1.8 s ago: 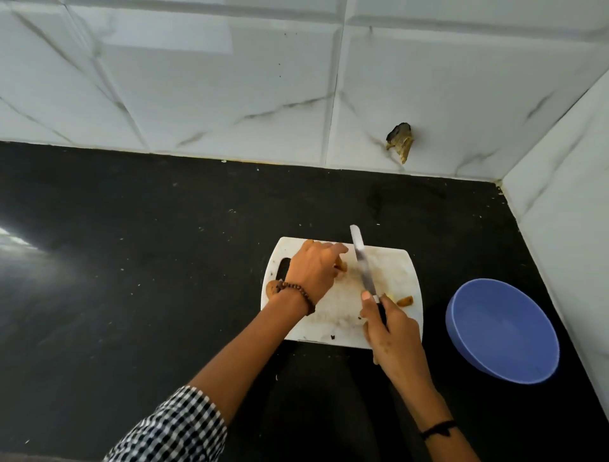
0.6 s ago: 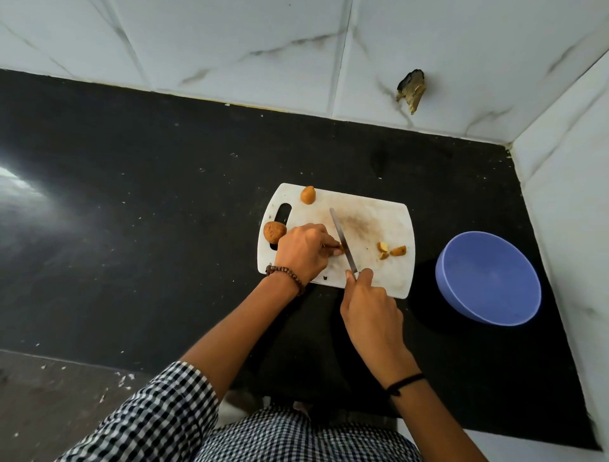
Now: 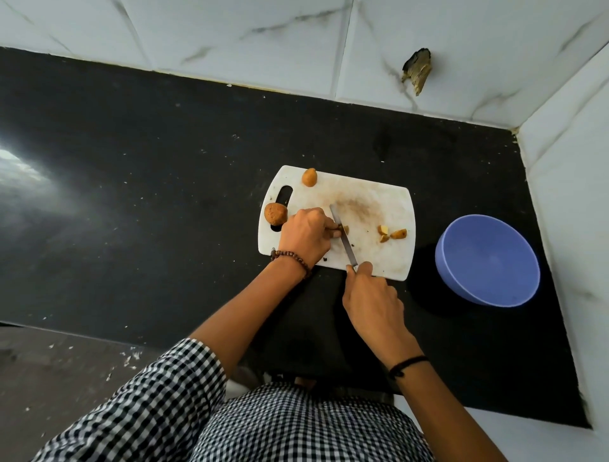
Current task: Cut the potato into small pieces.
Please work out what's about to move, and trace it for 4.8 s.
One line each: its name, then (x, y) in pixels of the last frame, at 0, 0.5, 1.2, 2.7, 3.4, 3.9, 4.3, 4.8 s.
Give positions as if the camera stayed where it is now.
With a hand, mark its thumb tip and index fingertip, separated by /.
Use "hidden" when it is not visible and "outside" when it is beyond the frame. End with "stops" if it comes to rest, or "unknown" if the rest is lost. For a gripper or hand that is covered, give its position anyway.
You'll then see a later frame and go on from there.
kitchen knife with black handle: (349, 251) (364, 286) (371, 262) (366, 289) (375, 255) (411, 236) (407, 232) (384, 234)
small potato wedge: (342, 231) (339, 229) (343, 237) (340, 239) (355, 214) (355, 214) (355, 213) (349, 232)
left hand: (335, 229)/(336, 224) (336, 224)/(332, 224) (343, 239)/(342, 234) (332, 242)/(332, 239) (348, 241)/(351, 235) (398, 237)/(397, 234) (365, 218)/(355, 199) (353, 231)/(351, 219)
right hand: (348, 268)/(358, 276) (365, 305)/(371, 317) (367, 272)/(371, 289) (368, 307)/(375, 321) (369, 264)/(372, 283) (402, 252)/(398, 274) (399, 246)/(393, 266) (378, 247)/(372, 267)

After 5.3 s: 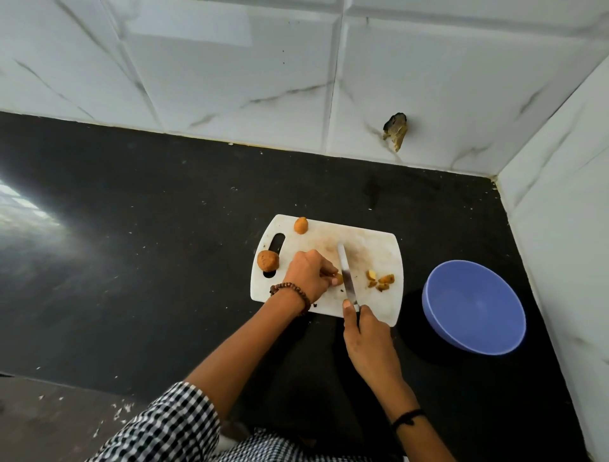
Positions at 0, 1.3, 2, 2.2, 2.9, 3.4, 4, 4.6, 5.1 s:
kitchen knife with black handle: (350, 289) (349, 317) (365, 326) (377, 321) (360, 304) (360, 298) (358, 297) (354, 298) (350, 293)
right hand: (347, 300)/(345, 321) (345, 331)/(349, 348) (365, 339)/(366, 361) (375, 333)/(373, 357) (355, 315)/(354, 339) (354, 311)/(349, 334) (353, 309)/(349, 333) (348, 312)/(351, 325) (342, 305)/(349, 323)

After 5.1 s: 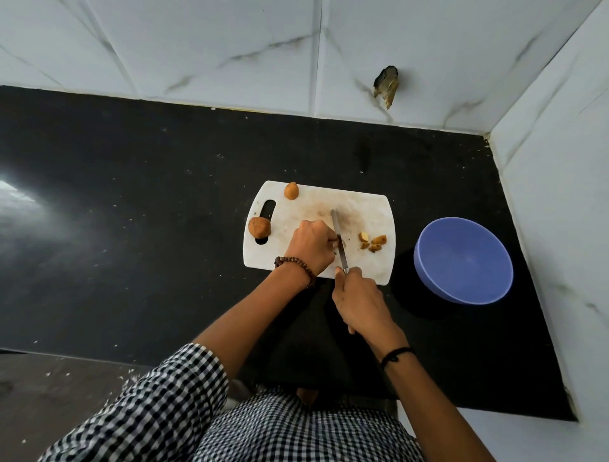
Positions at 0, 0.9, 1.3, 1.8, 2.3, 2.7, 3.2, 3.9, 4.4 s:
kitchen knife with black handle: (343, 255) (345, 278) (373, 271) (358, 260) (348, 264) (371, 255) (356, 244) (334, 244) (325, 234)
tapered brown potato half: (291, 191) (291, 191) (291, 191) (291, 191) (291, 190) (292, 191) (324, 238) stops
left hand: (329, 242)/(336, 239) (315, 238)/(318, 223) (306, 231)/(308, 218) (285, 203)/(293, 197) (293, 185)/(283, 178) (299, 194)/(295, 184) (329, 245)/(327, 230) (324, 243)/(322, 233) (317, 240)/(321, 235)
right hand: (335, 267)/(342, 284) (340, 289)/(342, 307) (369, 284)/(370, 304) (353, 271)/(351, 293) (347, 276)/(340, 304) (368, 268)/(360, 296) (351, 253)/(346, 279) (331, 260)/(337, 272) (325, 250)/(334, 260)

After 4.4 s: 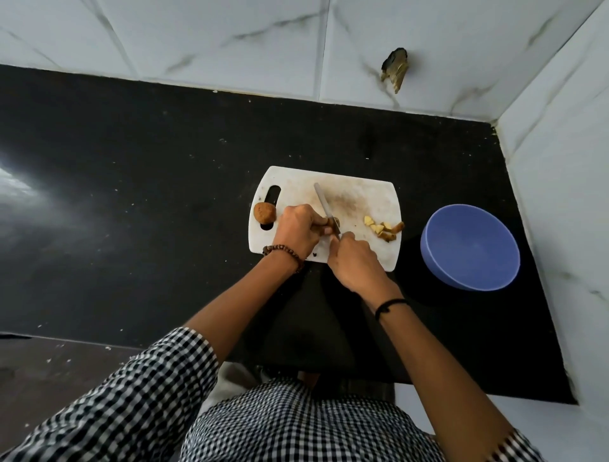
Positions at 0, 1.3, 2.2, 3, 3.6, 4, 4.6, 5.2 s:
kitchen knife with black handle: (332, 220) (353, 211) (334, 163) (355, 189) (346, 236) (345, 236) (339, 226) (351, 273)
potato wedge with yellow cut face: hidden hidden (326, 198) (308, 184) stops
right hand: (332, 237)/(340, 246) (338, 239)/(353, 243) (327, 193)/(341, 185) (347, 205)/(353, 220) (343, 249)/(347, 264) (342, 250)/(345, 269) (337, 239)/(342, 254) (347, 292)/(353, 305)

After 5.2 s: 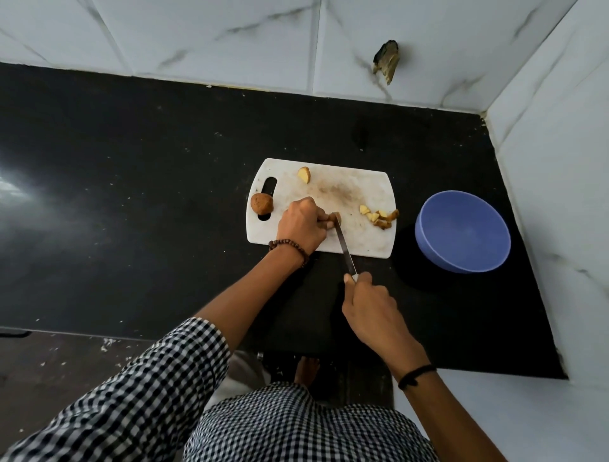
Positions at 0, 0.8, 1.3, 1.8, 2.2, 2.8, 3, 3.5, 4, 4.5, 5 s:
kitchen knife with black handle: (348, 260) (342, 236) (341, 234) (338, 232) (336, 230) (342, 247) (351, 261) (373, 262) (367, 252) (345, 229) (339, 224)
left hand: (330, 222)/(323, 218) (327, 221)/(323, 217) (327, 221)/(322, 218) (323, 221)/(323, 219) (323, 221)/(321, 218) (324, 221)/(321, 218) (324, 221)/(321, 217) (322, 214)/(345, 203) (331, 220)/(328, 213) (323, 218)/(328, 212) (324, 217)/(322, 213)
right hand: (345, 279)/(351, 291) (340, 248)/(347, 263) (339, 244)/(341, 264) (336, 246)/(342, 263) (334, 246)/(342, 258) (342, 266)/(350, 278) (352, 282)/(358, 294) (373, 276)/(377, 303) (365, 261)/(363, 285) (344, 239)/(343, 264) (337, 237)/(344, 252)

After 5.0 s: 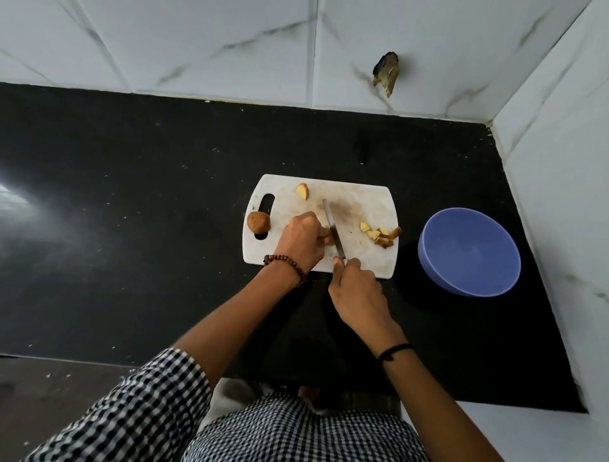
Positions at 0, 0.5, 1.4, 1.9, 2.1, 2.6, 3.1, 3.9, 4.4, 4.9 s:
kitchen knife with black handle: (338, 243) (335, 241) (356, 294) (340, 259) (336, 255) (329, 241) (338, 263) (348, 277) (372, 261) (368, 258)
tapered brown potato half: (329, 236) (329, 236) (330, 237) (326, 240) (328, 238) (330, 235) (330, 236) (323, 244) (358, 237) (363, 231)
left hand: (322, 236)/(321, 231) (323, 235)/(322, 230) (322, 237)/(324, 232) (323, 240)/(322, 233) (322, 240)/(324, 234) (317, 239)/(321, 236) (316, 238)/(319, 236) (305, 238)/(307, 227) (299, 237)/(304, 227) (307, 228)/(314, 221)
right hand: (336, 258)/(343, 272) (333, 255)/(342, 266) (354, 314)/(361, 331) (335, 272)/(343, 288) (333, 269)/(343, 284) (329, 257)/(339, 268) (340, 284)/(350, 293) (346, 291)/(352, 310) (368, 276)/(375, 293) (365, 271)/(371, 287)

